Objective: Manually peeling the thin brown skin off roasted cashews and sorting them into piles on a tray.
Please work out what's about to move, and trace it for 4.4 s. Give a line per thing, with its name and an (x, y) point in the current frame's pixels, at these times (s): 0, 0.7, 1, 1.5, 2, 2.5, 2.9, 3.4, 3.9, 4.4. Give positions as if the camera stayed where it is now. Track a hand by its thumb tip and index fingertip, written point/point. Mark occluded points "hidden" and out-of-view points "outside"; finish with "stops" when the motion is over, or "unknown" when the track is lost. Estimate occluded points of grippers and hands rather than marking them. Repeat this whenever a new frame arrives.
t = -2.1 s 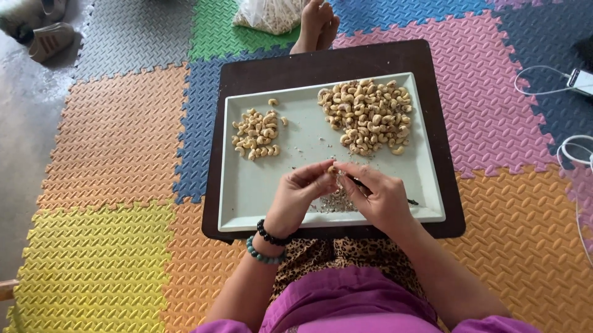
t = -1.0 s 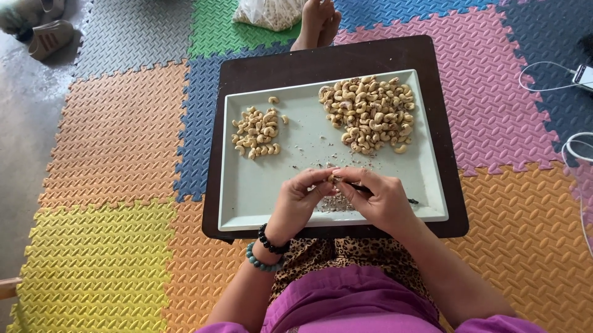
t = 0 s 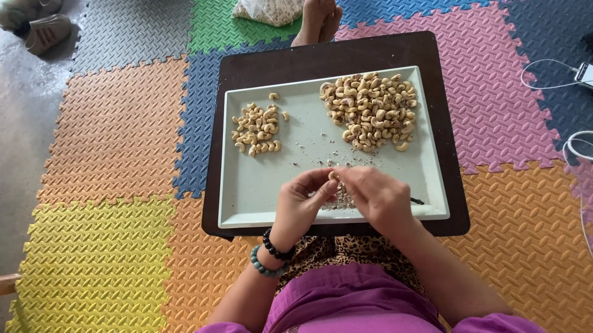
cashew nut: (334, 176) (315, 151) (307, 141) (294, 124) stops
cashew nut: hidden hidden hidden (336, 157) (337, 171) (338, 176) (334, 171) (336, 178) stops
left hand: (335, 183)/(333, 171) (286, 138)/(283, 120) (325, 116)/(336, 112) (333, 160)/(334, 146) (337, 180)/(336, 161) (334, 182)/(336, 169) (334, 175)/(330, 164) (334, 177)/(332, 169) stops
right hand: (344, 179)/(338, 171) (343, 178)/(337, 173) (343, 179)/(336, 174) (353, 171)/(351, 157) (345, 176)/(340, 165) (343, 182)/(340, 173) (345, 180)/(342, 169) (343, 182)/(339, 174) (343, 181)/(339, 170) (344, 182)/(339, 179)

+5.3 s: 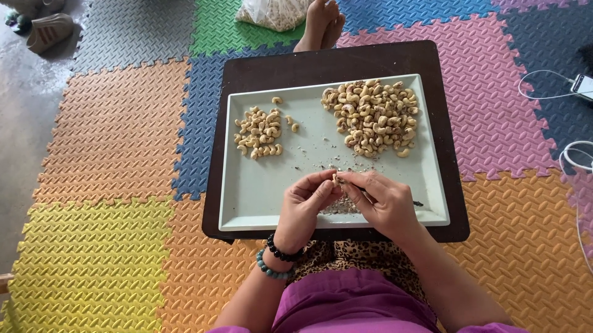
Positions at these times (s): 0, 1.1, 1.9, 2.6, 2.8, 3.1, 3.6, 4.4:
small black peeling knife: (369, 193) (368, 194) (368, 190) (375, 188) (380, 185) (380, 186) (367, 191) (368, 193)
cashew nut: hidden hidden hidden hidden hidden (334, 163) (332, 177) (335, 180)
left hand: (330, 184)/(332, 173) (328, 183)/(333, 174) (330, 187)/(335, 179) (327, 105)/(322, 101) (335, 109)/(331, 106) (328, 159)/(330, 152) (325, 174)/(329, 164) (334, 187)/(334, 170)
right hand: (344, 185)/(340, 175) (342, 185)/(338, 176) (345, 183)/(341, 179) (350, 180)/(347, 174) (357, 176)/(356, 161) (354, 175)/(354, 166) (343, 181)/(340, 174) (342, 188)/(341, 177)

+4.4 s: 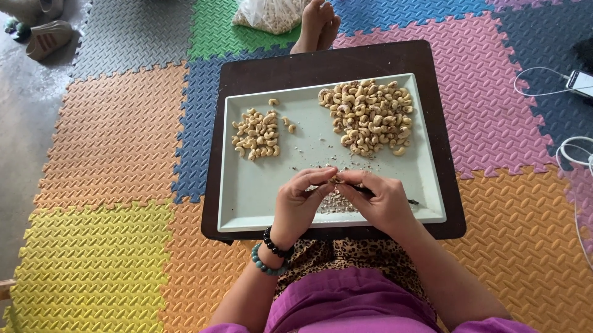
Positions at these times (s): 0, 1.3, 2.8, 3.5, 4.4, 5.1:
left hand: (333, 186)/(333, 170) (333, 187)/(329, 172) (334, 190)/(330, 178) (325, 178)/(321, 166) (322, 180)/(322, 170) (322, 182)/(325, 174)

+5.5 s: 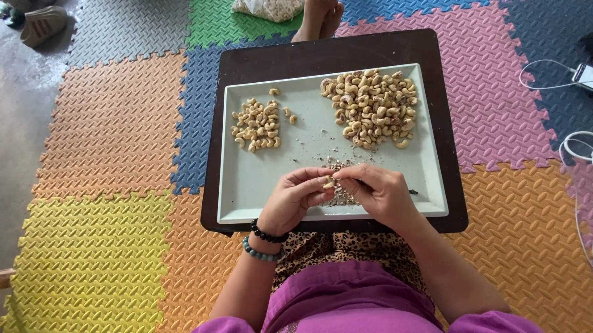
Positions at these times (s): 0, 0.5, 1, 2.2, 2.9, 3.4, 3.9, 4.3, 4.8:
cashew nut: (329, 183) (327, 185) (328, 186) (331, 172) stops
left hand: (323, 180)/(328, 172) (321, 180)/(328, 172) (323, 182)/(329, 172) (322, 174)/(330, 163) (325, 175)/(328, 157) (328, 178)/(327, 159) (332, 180)/(327, 163) (332, 180)/(329, 164) (333, 182)/(331, 166)

